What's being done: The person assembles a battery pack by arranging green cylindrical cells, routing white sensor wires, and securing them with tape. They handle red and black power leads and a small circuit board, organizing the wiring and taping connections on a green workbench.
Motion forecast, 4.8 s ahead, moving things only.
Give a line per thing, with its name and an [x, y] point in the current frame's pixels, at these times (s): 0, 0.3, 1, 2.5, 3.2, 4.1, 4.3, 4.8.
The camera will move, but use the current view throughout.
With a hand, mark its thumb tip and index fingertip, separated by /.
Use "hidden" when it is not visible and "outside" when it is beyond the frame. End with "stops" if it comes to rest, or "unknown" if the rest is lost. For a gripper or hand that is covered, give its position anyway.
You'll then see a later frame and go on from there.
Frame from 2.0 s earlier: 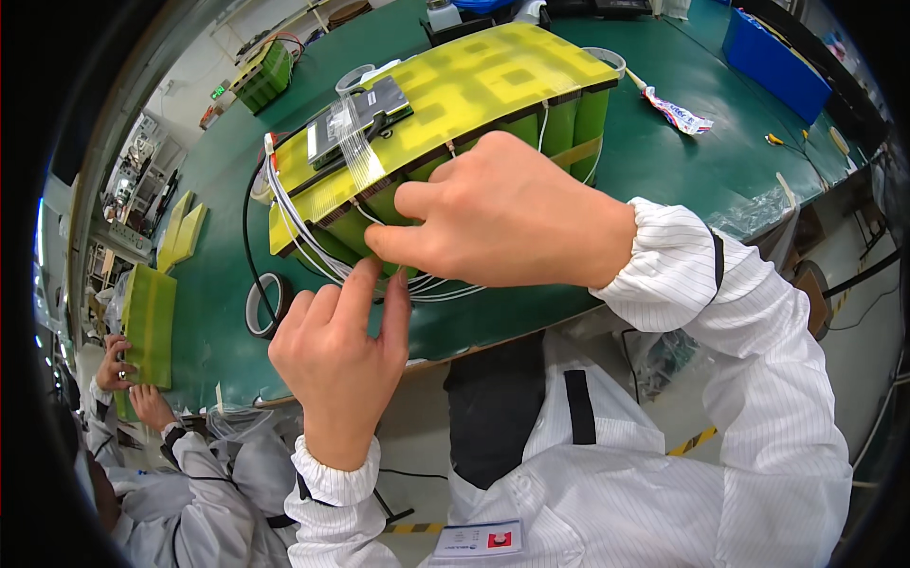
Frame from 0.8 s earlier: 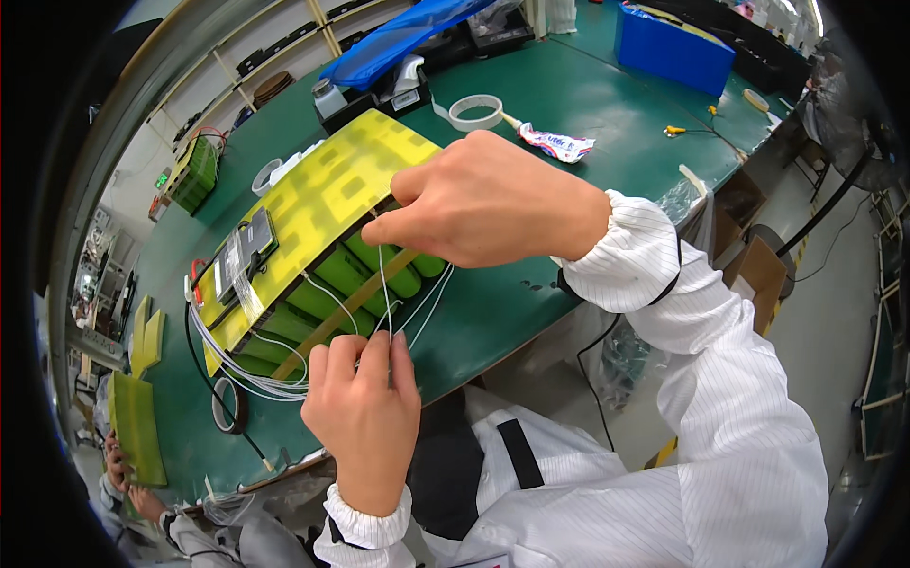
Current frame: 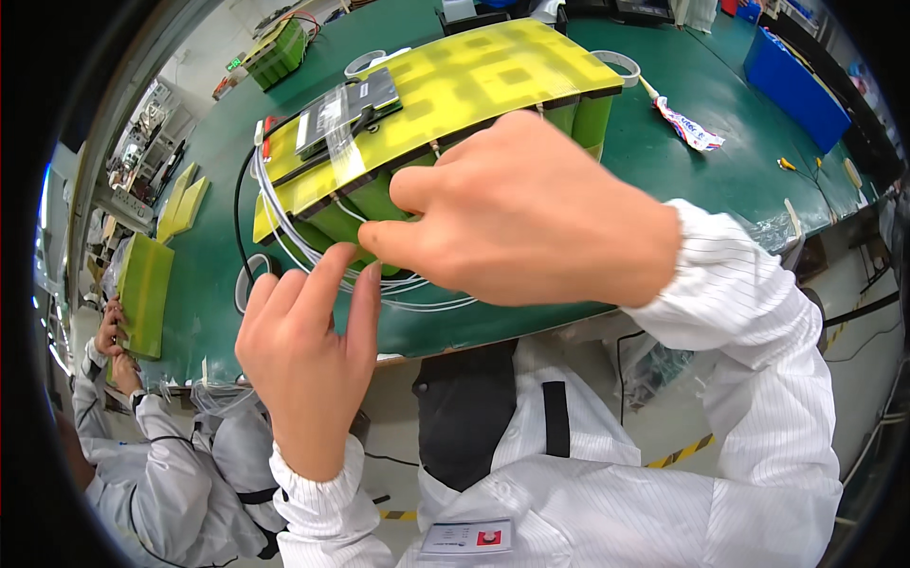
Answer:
white sensor wire bundle: [301, 246] [316, 249] [332, 242] [335, 263] [361, 269] [357, 263] [351, 264] [352, 272]
left hand: [363, 286]/[352, 262] [367, 276]/[358, 261] [359, 255]/[333, 247] [375, 262]/[368, 263] [375, 259]/[363, 262] [372, 251]/[347, 255] stops
right hand: [447, 256]/[445, 237] [434, 237]/[400, 225] [395, 253]/[372, 239] [432, 234]/[435, 221] [450, 225]/[427, 208] [469, 252]/[431, 225] [455, 247]/[421, 220] [446, 247]/[420, 225]

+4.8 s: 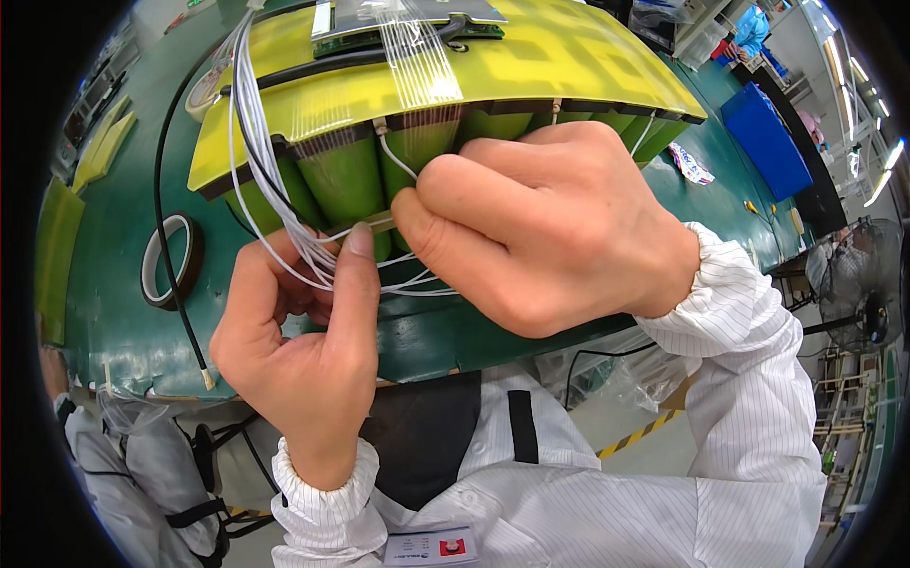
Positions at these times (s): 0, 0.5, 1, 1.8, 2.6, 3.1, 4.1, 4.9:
white sensor wire bundle: [313, 253] [308, 248] [299, 241] [300, 222] [299, 218] [302, 219] [323, 220] [314, 233]
left hand: [354, 232]/[326, 237] [350, 229]/[319, 242] [347, 231]/[294, 256] [347, 221]/[299, 254] [346, 217]/[298, 252] [352, 218]/[303, 250] [358, 216]/[310, 248] [352, 227]/[300, 249]
right hand: [464, 238]/[441, 203] [459, 243]/[440, 209] [482, 265]/[447, 222] [392, 216]/[440, 202] [416, 210]/[431, 198] [412, 198]/[431, 202] [432, 213]/[455, 198] [409, 225]/[431, 215]

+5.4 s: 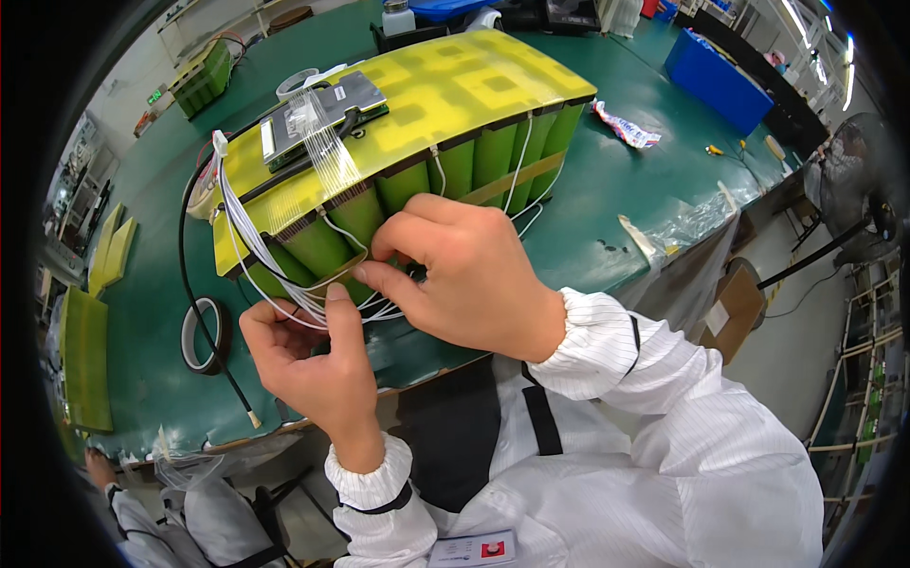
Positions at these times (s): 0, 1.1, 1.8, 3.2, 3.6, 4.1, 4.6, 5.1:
white sensor wire bundle: [300, 297] [288, 276] [337, 265] [361, 261] [364, 257] [362, 260] stops
left hand: [324, 280]/[300, 307] [329, 271]/[259, 292] [291, 304]/[269, 298] [330, 304]/[314, 291] [279, 296]/[278, 283] [289, 283]/[283, 280] [319, 291]/[267, 286] [317, 292]/[273, 287]
right hand: [373, 270]/[389, 258] [362, 265]/[400, 263] [337, 293]/[343, 257] [338, 272]/[348, 258] [347, 276]/[358, 269] [344, 275]/[350, 269] [351, 277]/[356, 266] [352, 281]/[353, 269]

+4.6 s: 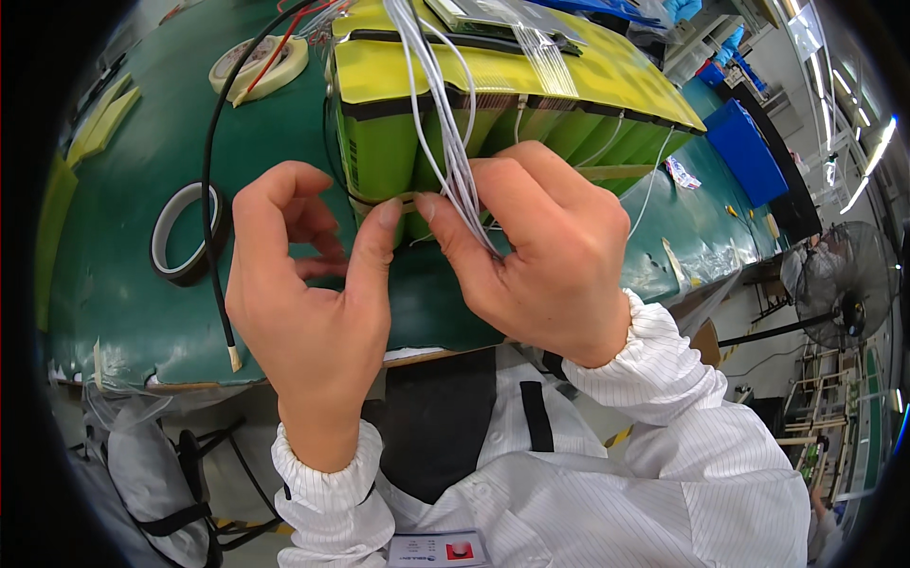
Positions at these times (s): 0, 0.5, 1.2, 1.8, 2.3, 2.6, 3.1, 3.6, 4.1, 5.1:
white sensor wire bundle: [462, 192] [453, 195] [491, 178] [405, 208] [405, 208] [341, 178] [319, 199] [333, 208] [324, 216] [270, 244]
left hand: [389, 208]/[324, 178] [385, 208]/[329, 183] [423, 249]/[396, 238] [370, 281]/[357, 270] [502, 274]/[520, 238] [476, 224]/[456, 212] [437, 259]/[435, 249] [446, 216]/[443, 224] [418, 226]/[418, 217] [371, 226]/[386, 188]
right hand: [439, 204]/[461, 191] [437, 209]/[455, 194] [499, 206]/[508, 184] [521, 276]/[538, 235] [593, 199]/[600, 193] [573, 183]/[568, 161] [579, 185]/[593, 175] [579, 195]/[604, 186] [547, 197]/[591, 190] [524, 200]/[542, 190]

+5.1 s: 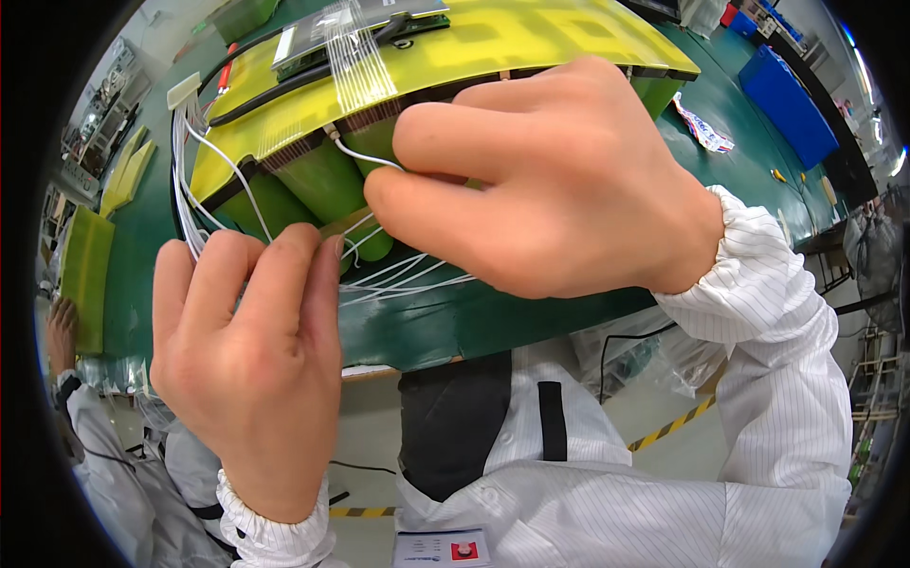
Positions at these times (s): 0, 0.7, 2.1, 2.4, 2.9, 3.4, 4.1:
white sensor wire bundle: [235, 291] [237, 278] [232, 288] [269, 309] [274, 207] [279, 145] [365, 134]
left hand: [306, 264]/[297, 236] [282, 277]/[267, 259] [283, 329]/[270, 322] [195, 338]/[194, 322] [168, 179]/[205, 180] [208, 155]/[239, 120] [330, 252]/[313, 219]
right hand: [450, 211]/[460, 200] [450, 227]/[454, 213] [408, 266]/[364, 240] [266, 172]/[268, 144] [230, 130]/[249, 105] [249, 178]/[256, 112] [241, 133]/[287, 53]

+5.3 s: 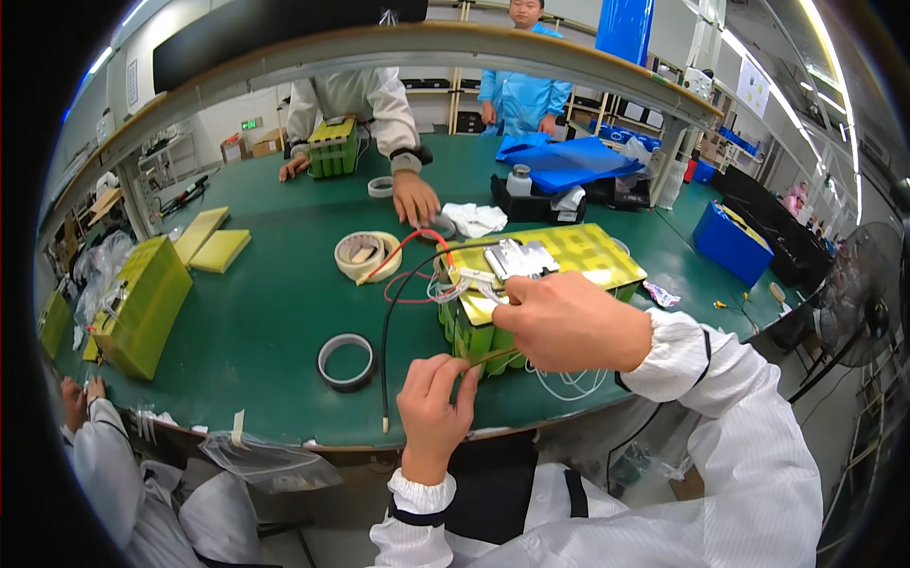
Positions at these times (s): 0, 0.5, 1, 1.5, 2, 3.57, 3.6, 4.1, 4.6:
white sensor wire bundle: [495, 295] [508, 298] [517, 310] [522, 308] [515, 310] [516, 316] [517, 316] [505, 321] [473, 312]
left hand: [472, 368]/[464, 366] [474, 364]/[464, 362] [460, 369]/[455, 352] [464, 361]/[460, 351] [451, 350]/[441, 348] [472, 358]/[448, 340] [472, 357]/[448, 340] [477, 358]/[451, 342] [480, 357]/[453, 343]
right hand: [527, 337]/[518, 320] [528, 354]/[534, 342] [531, 355]/[533, 346] [528, 355]/[538, 348] [516, 355]/[525, 351] [522, 348]/[533, 350] [522, 348]/[533, 350] [519, 358]/[507, 351] [492, 308]/[498, 297]

